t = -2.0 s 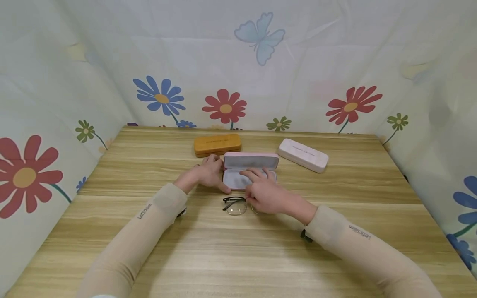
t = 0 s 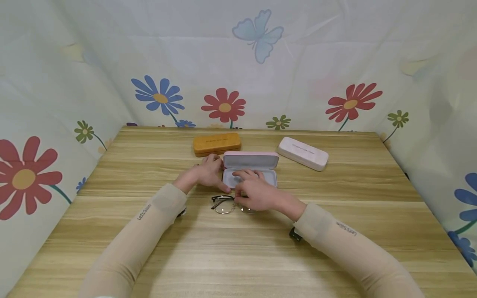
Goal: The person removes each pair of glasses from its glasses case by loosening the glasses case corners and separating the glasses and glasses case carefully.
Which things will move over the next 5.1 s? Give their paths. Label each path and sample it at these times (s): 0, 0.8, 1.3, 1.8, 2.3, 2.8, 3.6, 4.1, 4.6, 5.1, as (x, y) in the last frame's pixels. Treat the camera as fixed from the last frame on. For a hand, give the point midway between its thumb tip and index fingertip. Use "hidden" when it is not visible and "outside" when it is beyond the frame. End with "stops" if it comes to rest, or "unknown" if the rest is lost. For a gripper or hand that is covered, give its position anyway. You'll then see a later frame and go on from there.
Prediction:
left hand: (223, 178) (224, 179) (224, 179) (224, 179) (224, 179) (224, 179) (223, 178) (223, 171) (226, 161) (227, 157)
right hand: (233, 199) (238, 192) (244, 184) (247, 177) (258, 157) (271, 149) (269, 155) stops

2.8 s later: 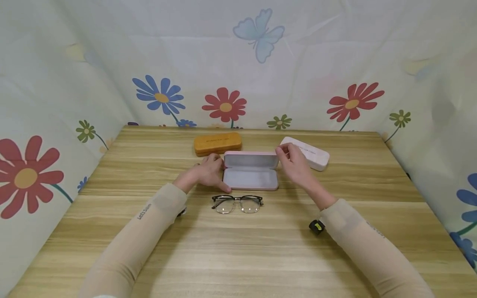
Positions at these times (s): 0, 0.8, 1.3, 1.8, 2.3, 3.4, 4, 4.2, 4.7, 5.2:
left hand: (224, 178) (224, 178) (224, 171) (227, 161) (227, 157) stops

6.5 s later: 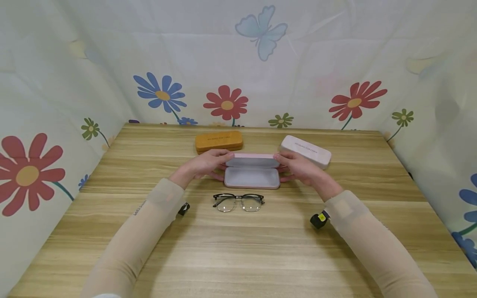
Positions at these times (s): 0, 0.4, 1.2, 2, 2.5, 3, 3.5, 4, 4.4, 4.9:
left hand: (230, 155) (230, 156) (230, 159) (230, 161) (230, 161) (231, 162) (231, 164) stops

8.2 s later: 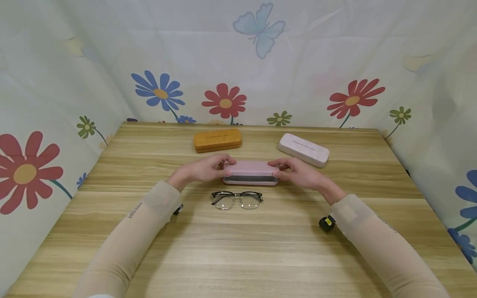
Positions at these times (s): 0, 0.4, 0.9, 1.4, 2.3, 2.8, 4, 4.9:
pink glasses case: (250, 173) (250, 173) (251, 173) (251, 173) (251, 174) (250, 174) (238, 172) (223, 173)
left hand: (230, 168) (230, 169) (229, 170) (230, 171) (229, 174) (229, 174) (219, 170) (204, 172)
right hand: (265, 168) (265, 169) (265, 169) (266, 171) (265, 174) (265, 175) (253, 173) (239, 174)

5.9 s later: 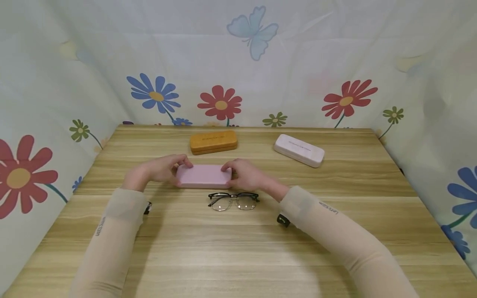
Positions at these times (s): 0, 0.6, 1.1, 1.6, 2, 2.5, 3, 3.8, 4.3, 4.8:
pink glasses case: (203, 176) (193, 177) (183, 180) (178, 181) (174, 182) (178, 182) stops
left hand: (185, 175) (174, 178) (163, 179) (158, 181) (156, 182) (162, 172) (182, 154) (196, 143) (198, 142) (201, 143)
right hand: (219, 177) (223, 174) (240, 170) (253, 165) (261, 164) (265, 164) stops

